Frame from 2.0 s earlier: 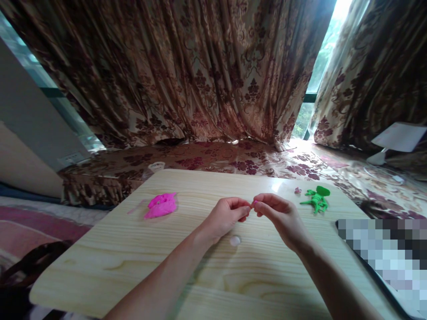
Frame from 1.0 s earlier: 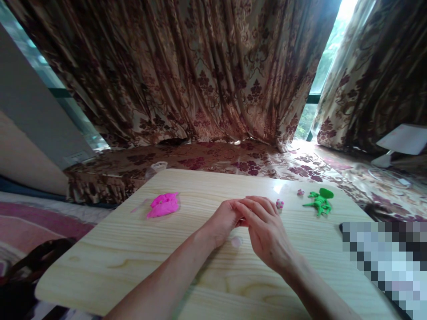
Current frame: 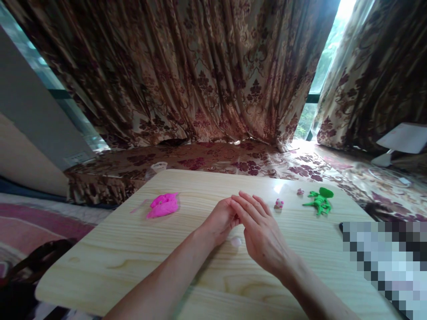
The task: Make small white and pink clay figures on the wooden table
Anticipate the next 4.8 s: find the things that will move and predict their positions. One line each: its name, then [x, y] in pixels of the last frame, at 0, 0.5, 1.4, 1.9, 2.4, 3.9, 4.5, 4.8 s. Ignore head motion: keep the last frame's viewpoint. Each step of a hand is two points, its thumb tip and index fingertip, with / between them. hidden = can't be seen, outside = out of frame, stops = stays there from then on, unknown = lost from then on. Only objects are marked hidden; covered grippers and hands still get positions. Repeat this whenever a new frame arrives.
left hand: [248, 204]/[252, 203] [251, 205]/[250, 205] [255, 208]/[255, 207] [254, 206]/[253, 202] [253, 203]/[257, 211] [249, 199]/[250, 206] [252, 203]/[255, 208] [252, 203]/[255, 209]
right hand: [251, 224]/[231, 203] [258, 208]/[253, 205] [249, 216]/[242, 214] [258, 207]/[253, 207] [259, 208]/[254, 205] [272, 197]/[269, 195] [258, 206]/[250, 203] [258, 208]/[251, 205]

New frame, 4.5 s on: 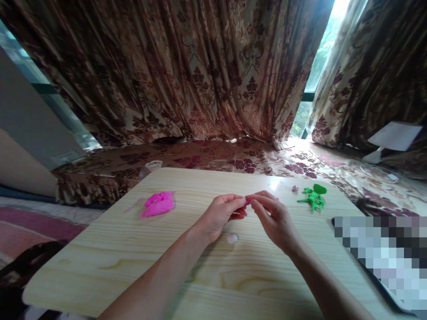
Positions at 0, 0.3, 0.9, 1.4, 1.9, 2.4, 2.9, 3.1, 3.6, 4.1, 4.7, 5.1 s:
small pink clay piece: [248, 201] hidden hidden hidden hidden hidden hidden hidden [256, 214] [256, 218] [256, 223] [256, 227]
left hand: [248, 200]/[251, 205] [248, 200]/[251, 206] [251, 205]/[251, 209] [248, 202]/[252, 206] [247, 202]/[252, 202] [247, 201]/[253, 201] [248, 204]/[252, 205] [250, 203]/[253, 206] [245, 198]/[246, 206] [245, 203]/[247, 198] [243, 199]/[244, 197] [243, 201]/[244, 197]
right hand: [254, 203]/[245, 200] [253, 205]/[246, 202] [249, 206]/[242, 206] [249, 216]/[232, 199] [248, 216]/[233, 196] [248, 219]/[232, 198] [250, 208]/[244, 193] [250, 205]/[244, 202] [264, 210]/[255, 210] [261, 212]/[255, 212] [262, 209]/[255, 206] [262, 205]/[255, 204]

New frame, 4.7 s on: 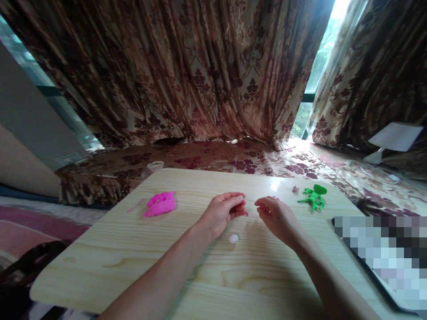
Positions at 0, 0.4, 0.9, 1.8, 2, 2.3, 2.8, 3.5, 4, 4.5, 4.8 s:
left hand: [244, 199]/[245, 197] [243, 201]/[245, 197] [245, 201]/[245, 196] [246, 205]/[254, 200] [242, 198]/[253, 195] [233, 185]/[254, 194] [228, 182]/[250, 189] [225, 180]/[248, 186] stops
right hand: [263, 209]/[255, 206] [263, 205]/[255, 204] [258, 204]/[247, 195] [257, 206]/[245, 195] [257, 207]/[245, 193] [257, 210]/[246, 190] [258, 210]/[244, 193] [258, 210]/[243, 194] [257, 210]/[241, 196] [262, 211]/[246, 193] [257, 204]/[249, 195]

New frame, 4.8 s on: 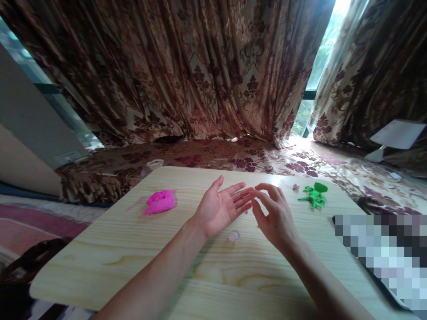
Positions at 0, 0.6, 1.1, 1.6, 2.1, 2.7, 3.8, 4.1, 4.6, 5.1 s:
white clay figure with pink dots: hidden hidden [240, 203] [243, 192] [245, 197] [247, 198] [247, 197] [247, 197] [247, 195] [247, 199]
left hand: [225, 178]/[247, 184] [233, 182]/[251, 182] [240, 204]/[243, 194] [245, 196]/[246, 187] [248, 202]/[246, 192] [251, 203]/[251, 195] stops
right hand: [257, 203]/[249, 193] [250, 207]/[246, 205] [265, 195]/[261, 193] [265, 193]/[261, 193] [258, 200]/[252, 197] [257, 203]/[247, 194] [255, 201]/[252, 196] [256, 202]/[250, 197] [262, 197]/[257, 190] [255, 202]/[251, 197]

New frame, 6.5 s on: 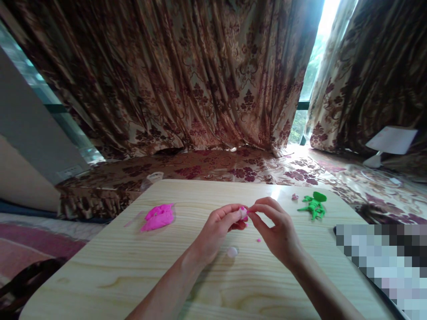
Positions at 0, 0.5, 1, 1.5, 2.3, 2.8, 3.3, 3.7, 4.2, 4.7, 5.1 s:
small pink clay piece: hidden hidden hidden hidden [248, 224] [253, 257] stops
left hand: [243, 212]/[250, 213] [241, 210]/[249, 211] [239, 209]/[247, 217] [240, 211]/[248, 217] [237, 215]/[238, 201] [242, 215]/[242, 204] [246, 217]/[247, 207] [246, 217]/[248, 207] [244, 214]/[248, 206] [245, 215]/[247, 204] [243, 214]/[243, 202]
right hand: [253, 215]/[249, 213] [257, 213]/[250, 206] [256, 214]/[250, 207] [255, 214]/[250, 212] [255, 223]/[246, 224] [257, 212]/[252, 208] [254, 215]/[245, 206] [254, 218]/[242, 207] [256, 221]/[240, 204] [260, 220]/[244, 203] [262, 217]/[248, 201]

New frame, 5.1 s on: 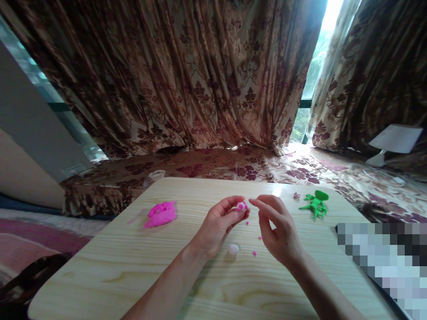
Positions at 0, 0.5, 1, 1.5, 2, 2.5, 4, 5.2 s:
left hand: [244, 212]/[244, 200] [244, 211]/[244, 200] [243, 210]/[243, 199] [239, 208]/[242, 199] [241, 209]/[244, 203] [244, 211]/[245, 202] [239, 207]/[240, 202] [236, 205]/[240, 204]
right hand: [263, 215]/[250, 199] [264, 215]/[250, 199] [265, 212]/[253, 197] [260, 215]/[249, 202] [258, 215]/[247, 204] [253, 213]/[251, 211] [257, 211]/[253, 205] [264, 206]/[262, 208]

